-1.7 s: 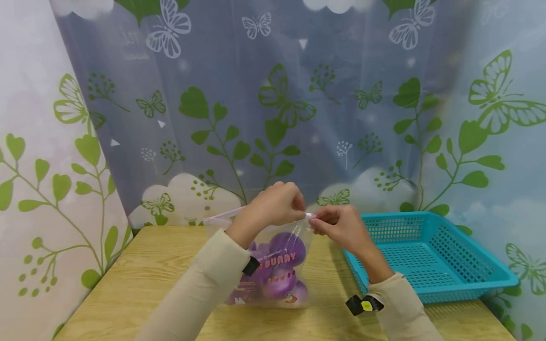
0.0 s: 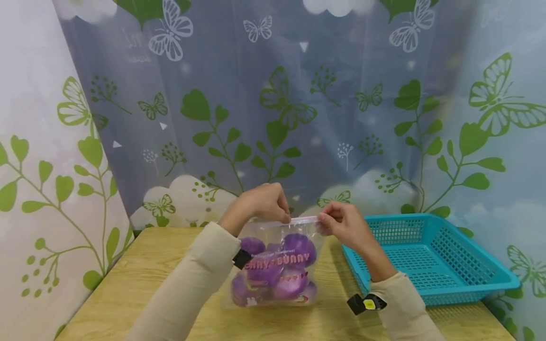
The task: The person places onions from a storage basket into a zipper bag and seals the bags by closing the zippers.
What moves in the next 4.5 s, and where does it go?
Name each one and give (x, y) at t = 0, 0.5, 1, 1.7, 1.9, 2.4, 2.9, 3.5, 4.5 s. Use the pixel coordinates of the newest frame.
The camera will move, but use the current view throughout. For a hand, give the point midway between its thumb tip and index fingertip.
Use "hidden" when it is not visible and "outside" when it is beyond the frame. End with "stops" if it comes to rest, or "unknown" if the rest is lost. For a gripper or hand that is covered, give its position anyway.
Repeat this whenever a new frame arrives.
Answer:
clear zipper bag of purple onions: (275, 264) (282, 259) (289, 262) (289, 262) (289, 260) (285, 268) (280, 275) (279, 277) (278, 271)
left hand: (288, 220) (267, 218) (248, 218) (243, 219) (246, 218) (256, 238) (249, 236) (267, 241) (265, 236)
right hand: (317, 216) (329, 214) (336, 214) (332, 212) (327, 212) (305, 229) (295, 238) (289, 240) (283, 234)

